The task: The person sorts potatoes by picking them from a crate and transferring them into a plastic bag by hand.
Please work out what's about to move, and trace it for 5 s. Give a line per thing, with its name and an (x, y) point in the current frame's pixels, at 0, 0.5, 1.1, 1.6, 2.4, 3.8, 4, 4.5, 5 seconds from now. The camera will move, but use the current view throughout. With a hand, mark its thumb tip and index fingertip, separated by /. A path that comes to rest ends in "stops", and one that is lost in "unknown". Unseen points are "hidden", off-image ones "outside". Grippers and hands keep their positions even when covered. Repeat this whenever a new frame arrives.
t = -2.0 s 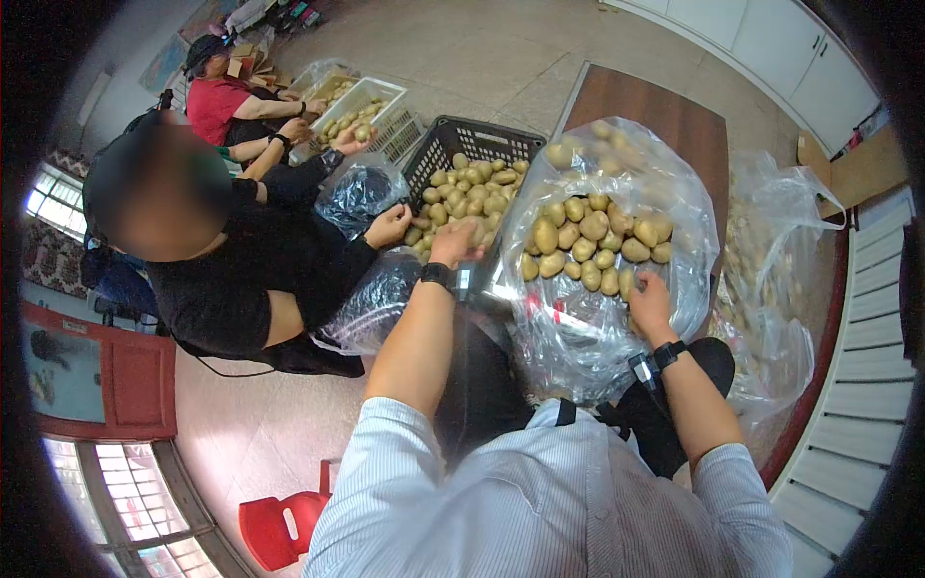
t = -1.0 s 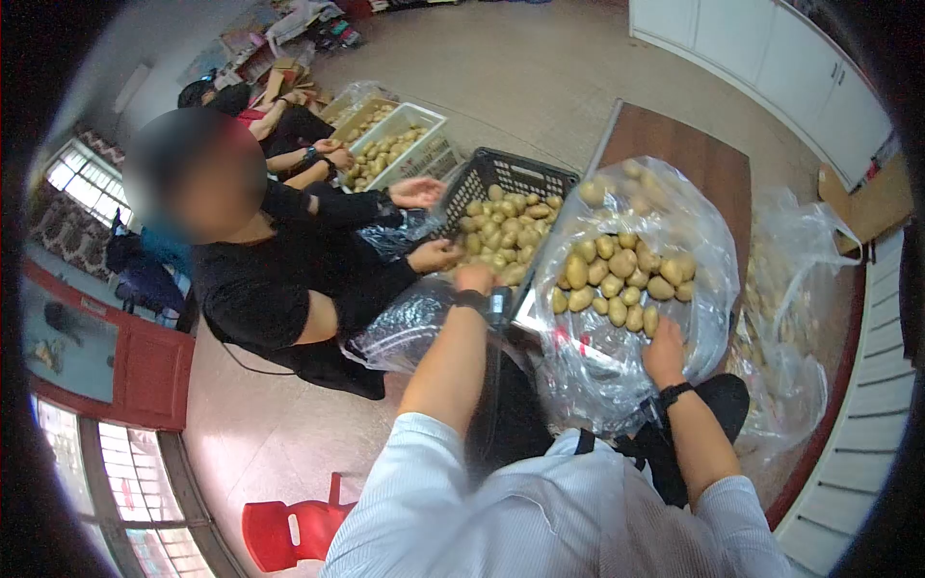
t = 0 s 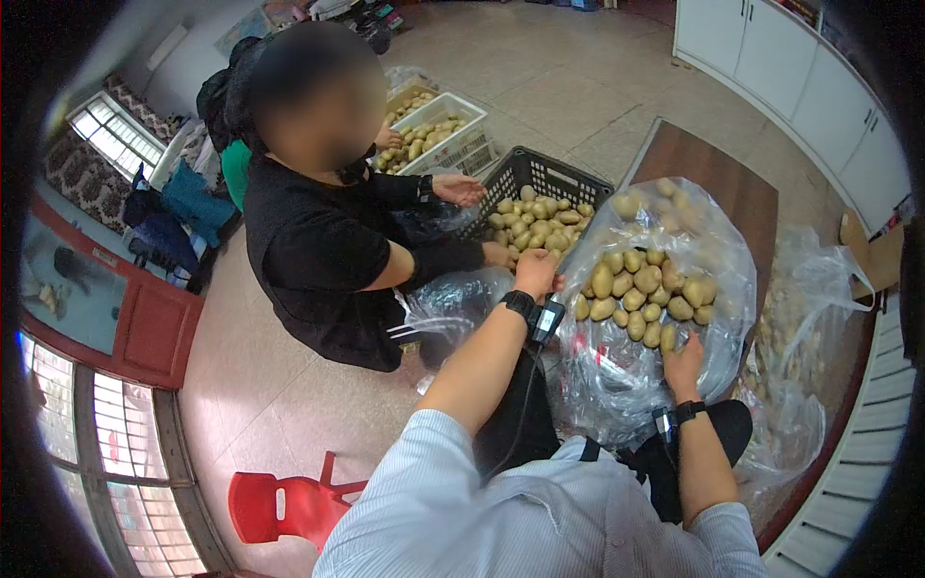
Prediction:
large yellow-brown potato: hidden (679, 349) (636, 332) (620, 315) (542, 262) hidden hidden hidden hidden
oval yellow potato: (668, 338) (668, 338) (668, 338) (668, 338) (652, 334) hidden hidden (623, 317) (610, 306)
left hand: (555, 256)/(550, 253) (571, 261)/(570, 265) (605, 284)/(601, 286) (622, 303)/(621, 305) (544, 258)/(542, 258) (537, 259)/(537, 262) (538, 256)/(541, 256) (608, 281)/(604, 288) (617, 288)/(617, 294)
right hand: (671, 350)/(692, 330) (689, 332)/(684, 329) (649, 320)/(638, 322) (625, 323)/(624, 307) (652, 346)/(657, 326) (660, 353)/(660, 339) (659, 350)/(666, 330) (622, 322)/(629, 308) (626, 326)/(633, 312)

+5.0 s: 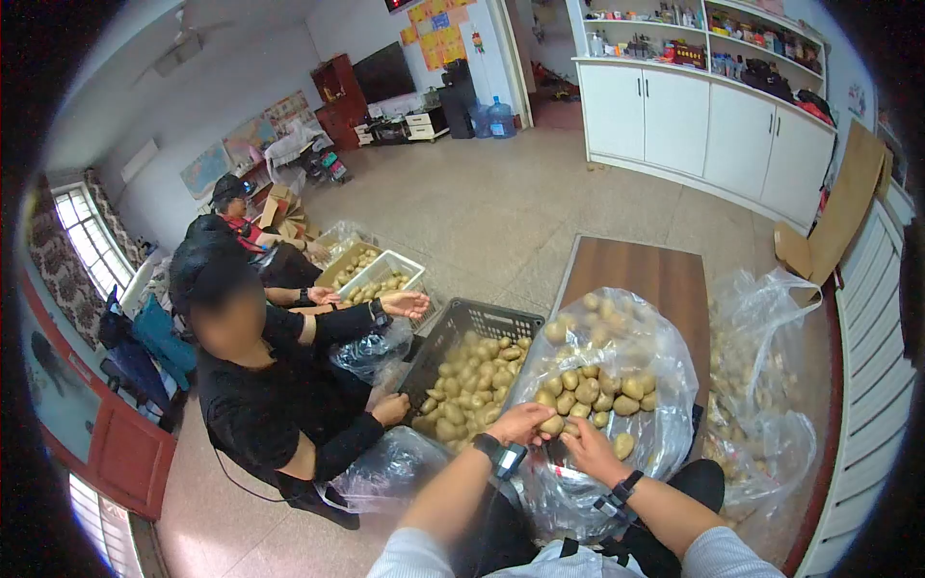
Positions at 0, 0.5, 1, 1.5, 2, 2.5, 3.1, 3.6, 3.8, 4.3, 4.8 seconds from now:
oval yellow potato: (552, 425) (502, 400) (482, 404) hidden hidden hidden hidden hidden hidden hidden hidden
oval yellow potato: (622, 445) (620, 444) (620, 444) (619, 443) (601, 447) (587, 451) (556, 433) (532, 415) (528, 410) (500, 406) hidden
left hand: (551, 409)/(555, 413) (507, 402)/(505, 397) (483, 408)/(479, 401) (480, 410)/(480, 401) (488, 411)/(478, 407) (514, 409)/(512, 400) (562, 420)/(565, 425) (535, 402)/(536, 403) (522, 400)/(524, 400) (500, 408)/(497, 397) (491, 396)/(494, 399)
right hand: (566, 438)/(570, 424) (615, 453)/(617, 439) (613, 455)/(614, 440) (621, 432)/(617, 428) (607, 436)/(604, 435) (587, 443)/(586, 457) (563, 430)/(561, 438) (614, 448)/(625, 436) (624, 453)/(637, 440) (636, 452)/(652, 438) (631, 455)/(641, 439)

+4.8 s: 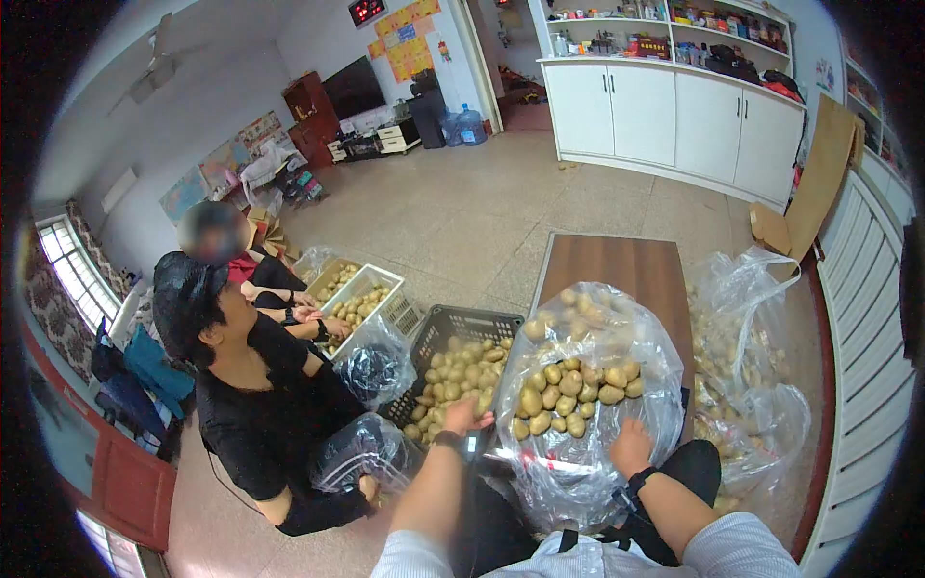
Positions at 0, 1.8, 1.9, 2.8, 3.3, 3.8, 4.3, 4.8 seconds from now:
oblong yellow potato: hidden (601, 444) (597, 444) (541, 425) (534, 429) (495, 398) (482, 399) (475, 402)
left hand: (476, 397)/(480, 399) (467, 415)/(459, 408) (466, 398)/(467, 400) (529, 411)/(530, 414) (534, 416)/(532, 420) (489, 391)/(492, 393) (473, 392)/(476, 393) (477, 409)/(470, 399)
right hand: (620, 442)/(628, 425) (605, 426)/(603, 433) (600, 427)/(598, 436) (554, 419)/(547, 418) (545, 422)/(543, 426) (572, 427)/(571, 411) (567, 437)/(557, 426) (579, 443)/(573, 437)

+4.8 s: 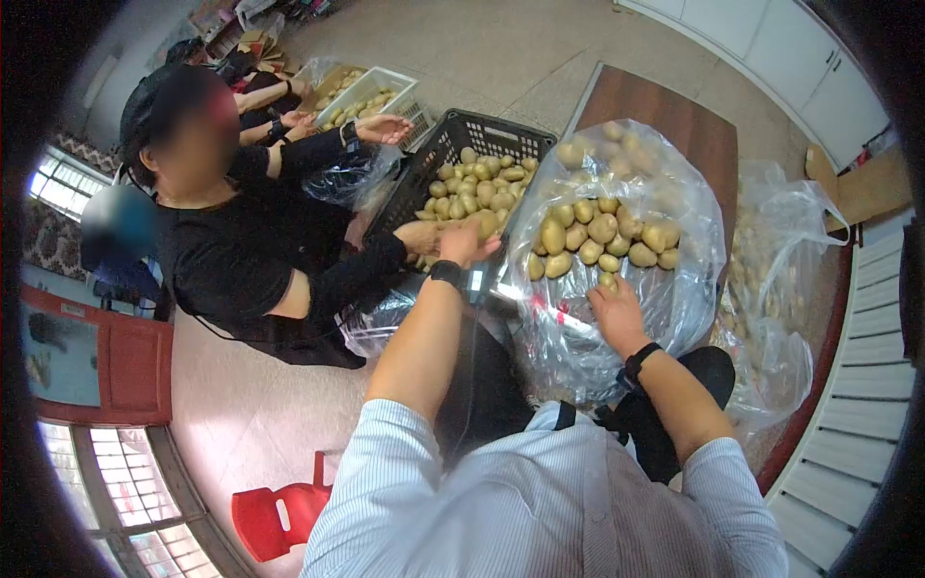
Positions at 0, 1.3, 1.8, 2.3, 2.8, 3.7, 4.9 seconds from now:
small yellow potato: (607, 280) (598, 279) (560, 262) hidden hidden hidden hidden
small oval yellow potato: (608, 263) (608, 263) (608, 263) (608, 263) (619, 264) hidden (565, 276)
left hand: (488, 236)/(480, 221) (519, 228)/(519, 231) (562, 257)/(562, 265) (525, 232)/(527, 232) (494, 239)/(493, 235) (492, 245)/(467, 245) (545, 240)/(545, 247)
right hand: (601, 306)/(596, 295) (591, 289)/(599, 276) (555, 276)/(555, 272) (605, 296)/(600, 285) (609, 299)/(604, 288) (614, 310)/(608, 296) (557, 279)/(558, 270)

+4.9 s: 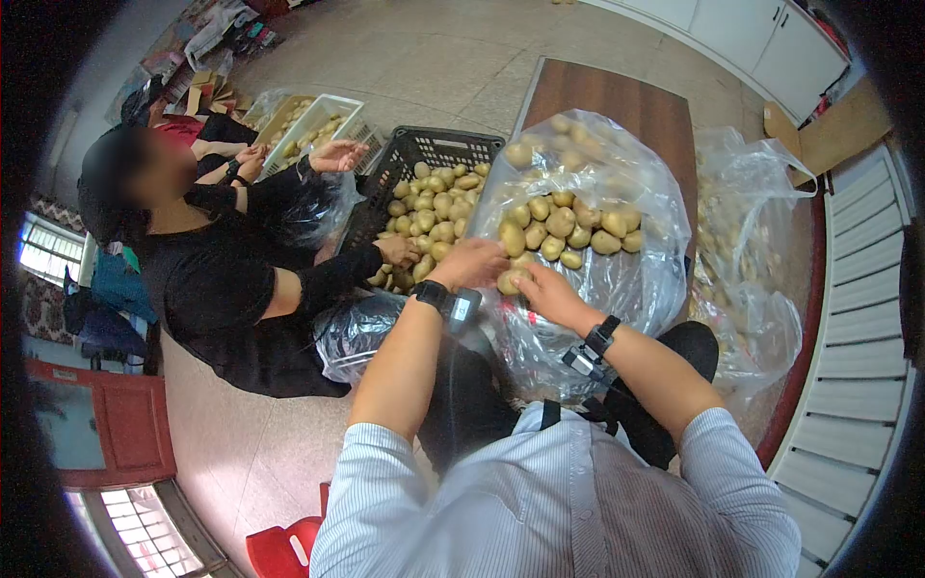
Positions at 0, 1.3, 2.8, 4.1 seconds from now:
small oval yellow potato: (512, 282) (445, 246) hidden hidden
round yellow-brown potato: hidden hidden (561, 283) (460, 243)
left hand: (501, 245)/(502, 251) (443, 236)/(445, 242) (459, 231)/(462, 232) (450, 228)/(457, 232)
right hand: (517, 282)/(519, 272) (565, 244)/(560, 233) (556, 290)/(561, 281) (569, 292)/(566, 276)

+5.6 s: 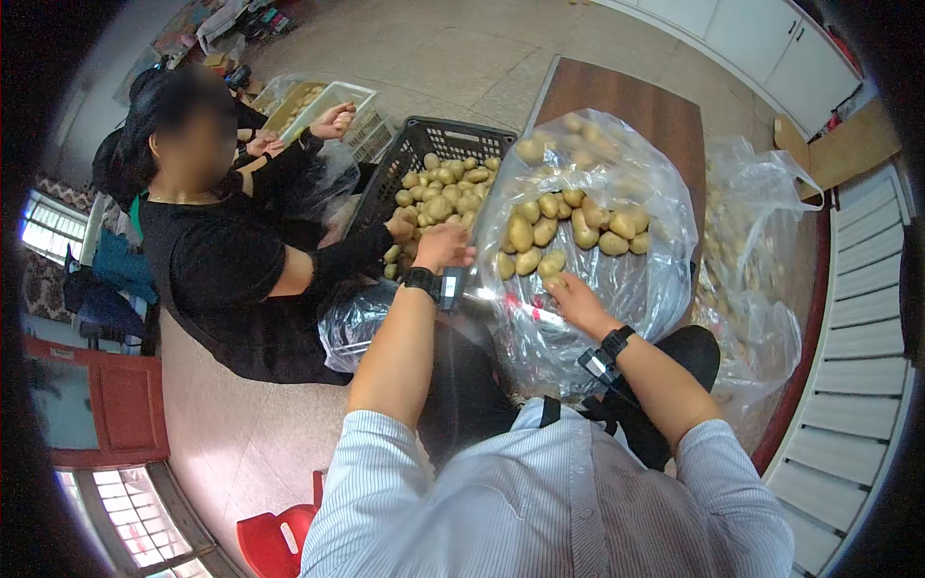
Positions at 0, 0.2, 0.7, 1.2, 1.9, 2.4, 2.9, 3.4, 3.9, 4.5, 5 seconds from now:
small yellow potato: (549, 282) (538, 273) (506, 265) (467, 240) hidden hidden hidden hidden hidden hidden hidden
oval yellow potato: (552, 263) (552, 263) (552, 263) (546, 273) (565, 280) (578, 285) (550, 267) (516, 257) (458, 229) (440, 232) hidden
left hand: (460, 226)/(465, 232) (487, 232)/(489, 239) (512, 246)/(517, 254) (470, 239)/(467, 226) (448, 228)/(451, 225) (448, 249)/(441, 248) (479, 220)/(478, 222) (519, 237)/(520, 253) (452, 221)/(458, 222) (457, 242)/(439, 236) (454, 221)/(454, 221)
right hand: (550, 286)/(551, 285) (539, 273)/(537, 278) (520, 263)/(514, 258) (556, 287)/(550, 265) (577, 303)/(570, 284) (578, 292)/(580, 275) (550, 280)/(548, 260) (525, 254)/(518, 251) (591, 268)/(598, 251) (595, 232)/(597, 209) (593, 248)/(591, 225)

